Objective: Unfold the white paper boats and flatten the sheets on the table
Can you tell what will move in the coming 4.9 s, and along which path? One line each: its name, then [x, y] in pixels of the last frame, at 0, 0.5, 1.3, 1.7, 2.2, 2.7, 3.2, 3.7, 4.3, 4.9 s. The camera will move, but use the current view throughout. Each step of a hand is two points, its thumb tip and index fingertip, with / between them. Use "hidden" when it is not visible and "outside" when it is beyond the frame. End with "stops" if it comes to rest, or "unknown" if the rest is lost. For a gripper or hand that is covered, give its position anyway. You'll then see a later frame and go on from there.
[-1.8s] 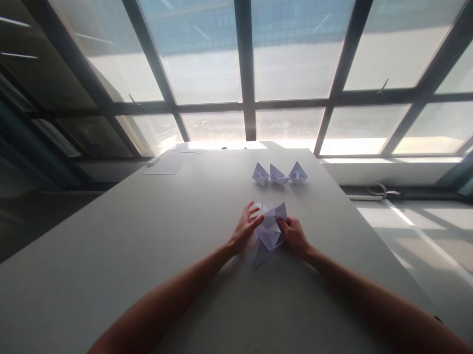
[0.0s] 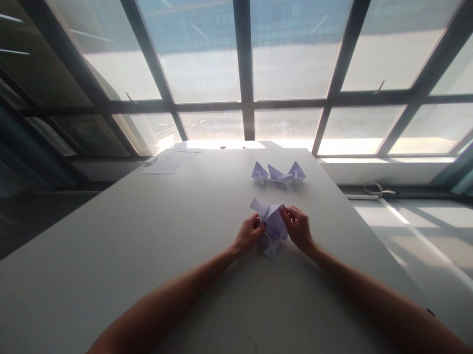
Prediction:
white paper boat: [271, 225] [271, 223] [260, 206] [257, 209] [260, 218] [254, 225] [257, 235] [248, 226] [240, 225] [240, 229]
left hand: [269, 223]/[268, 223] [261, 216]/[262, 218] [243, 205]/[244, 205] [245, 205]/[244, 203] [230, 221]/[224, 199] [220, 220]/[219, 214] [254, 247]/[269, 224] [261, 227]/[261, 212] [255, 222]/[252, 208] [262, 213]/[258, 200]
right hand: [282, 210]/[281, 220] [297, 204]/[295, 209] [286, 204]/[293, 199] [285, 211]/[286, 203] [291, 209]/[288, 208] [287, 213]/[283, 214] [285, 214]/[281, 212] [272, 223]/[271, 213] [261, 248]/[262, 252] [259, 256]/[253, 232]

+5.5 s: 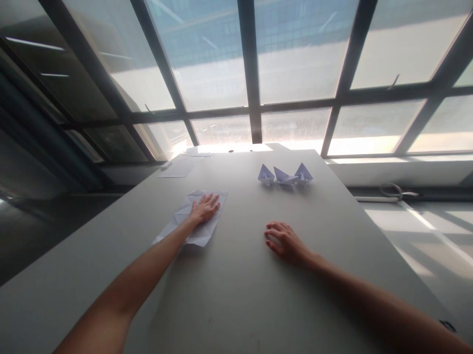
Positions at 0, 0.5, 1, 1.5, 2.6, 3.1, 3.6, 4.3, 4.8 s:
white paper boat: [194, 220] [190, 214] [189, 214] [189, 214] [189, 214] [189, 214] [241, 182] [212, 220] [206, 226]
white paper boat: [265, 175] [265, 175] [266, 175] [263, 178] [282, 235] stops
left hand: [219, 203]/[218, 195] [216, 192]/[214, 183] [260, 179]/[262, 176] [260, 184]/[259, 183] [272, 234]/[277, 218] [271, 225]/[274, 215] [245, 193]/[246, 189] [224, 242]/[221, 237] [251, 196]/[250, 191]
right hand: [268, 242]/[264, 236] [270, 243]/[265, 236] [271, 244]/[264, 237] [270, 244]/[264, 238] [279, 218]/[278, 221] [291, 213]/[293, 219] stops

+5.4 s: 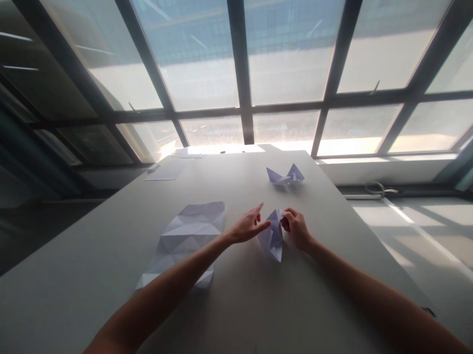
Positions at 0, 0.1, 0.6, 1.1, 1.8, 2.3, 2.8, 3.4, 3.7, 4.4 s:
white paper boat: [272, 235] [273, 233] [268, 224] [264, 219] [272, 206] [273, 207] [270, 210] [257, 216] [254, 236] [194, 237]
left hand: [267, 223]/[265, 203] [270, 227]/[274, 223] [258, 214]/[261, 210] [248, 204]/[252, 208] [258, 214]/[254, 202] [256, 218]/[251, 197] [249, 203]/[255, 206] [227, 221]/[223, 231] [224, 218]/[218, 228] [156, 254]/[149, 237]
right hand: [283, 214]/[285, 218] [286, 213]/[288, 218] [277, 215]/[277, 210] [278, 215]/[277, 220] [289, 208]/[288, 214] [291, 206]/[289, 208] [288, 208]/[286, 209] [286, 210]/[284, 211] [282, 213]/[280, 215] [235, 194]/[233, 194]

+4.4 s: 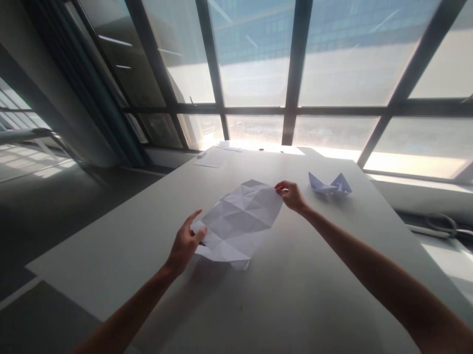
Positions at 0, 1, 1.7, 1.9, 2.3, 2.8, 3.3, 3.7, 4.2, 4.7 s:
white paper boat: [238, 221] [223, 236] [224, 233] [224, 234] [225, 235] [223, 235] [229, 233] [236, 222] stops
white paper boat: [321, 187] [321, 187] [321, 187] [321, 187] [321, 187] [321, 187] [321, 187] [321, 187] [323, 184] [299, 197]
left hand: [208, 227]/[202, 211] [198, 239]/[200, 249] [216, 211]/[219, 205] [221, 207]/[222, 197] [220, 209]/[226, 201] [236, 212]/[239, 202] [243, 204]/[241, 195] [257, 192]/[254, 180] [306, 207]/[310, 206] [295, 198]/[295, 200]
right hand: [277, 190]/[274, 189] [241, 210]/[241, 205] [224, 222]/[229, 210] [225, 222]/[229, 212] [225, 225]/[226, 214] [212, 276]/[212, 247] [220, 297]/[214, 267] [295, 219]/[289, 214] [335, 190]/[331, 181] [313, 207]/[306, 208]

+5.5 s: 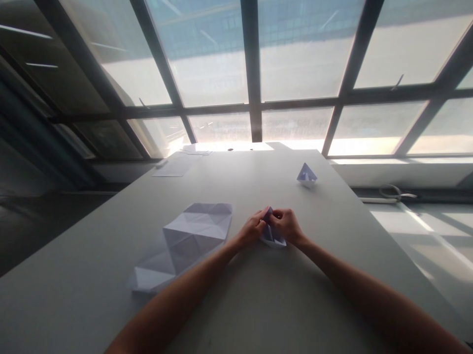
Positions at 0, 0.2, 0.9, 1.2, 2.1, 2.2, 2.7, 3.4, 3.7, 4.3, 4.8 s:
white paper boat: [272, 229] [269, 227] [266, 219] [265, 210] [275, 213] [274, 214] [273, 216] [276, 212] [275, 215] [283, 211] [163, 266]
left hand: [268, 221]/[274, 212] [265, 212]/[270, 212] [256, 203]/[259, 207] [245, 197]/[251, 198] [257, 207]/[259, 203] [256, 205]/[257, 202] [244, 201]/[251, 202] [251, 204]/[251, 197] [259, 210]/[259, 202] [248, 200]/[251, 196] [111, 266]/[119, 251]
right hand: [267, 215]/[269, 224] [277, 209]/[279, 216] [277, 210]/[275, 211] [283, 205]/[282, 206] [291, 200]/[289, 202] [290, 200]/[289, 202] [291, 201]/[290, 202] [294, 198]/[295, 203] [294, 198]/[295, 204] [311, 195]/[307, 196] [232, 259]/[232, 237]

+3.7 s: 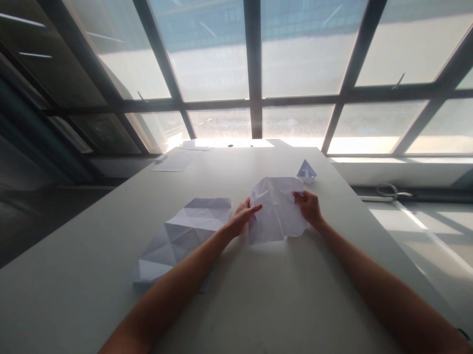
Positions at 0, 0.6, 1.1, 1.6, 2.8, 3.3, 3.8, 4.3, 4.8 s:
white paper boat: [276, 209] [285, 205] [177, 250] [100, 280] [144, 266] [180, 262] [172, 246] stops
white paper boat: [306, 171] [306, 171] [306, 171] [306, 171] [306, 171] [306, 171] [324, 167] [260, 208] [264, 212]
left hand: [261, 204]/[261, 197] [251, 194]/[254, 190] [118, 255]/[125, 241] outside [178, 227]/[184, 214] [213, 211]/[211, 198] [276, 199]/[280, 193] [255, 197]/[259, 196] [263, 208]/[265, 206]
right hand: [295, 193]/[296, 199] [312, 190]/[308, 192] [237, 249]/[235, 229] [150, 220]/[158, 216] outside/[70, 333] [287, 217]/[282, 211] [322, 180]/[319, 178] [256, 227]/[256, 229] [273, 206]/[275, 197]

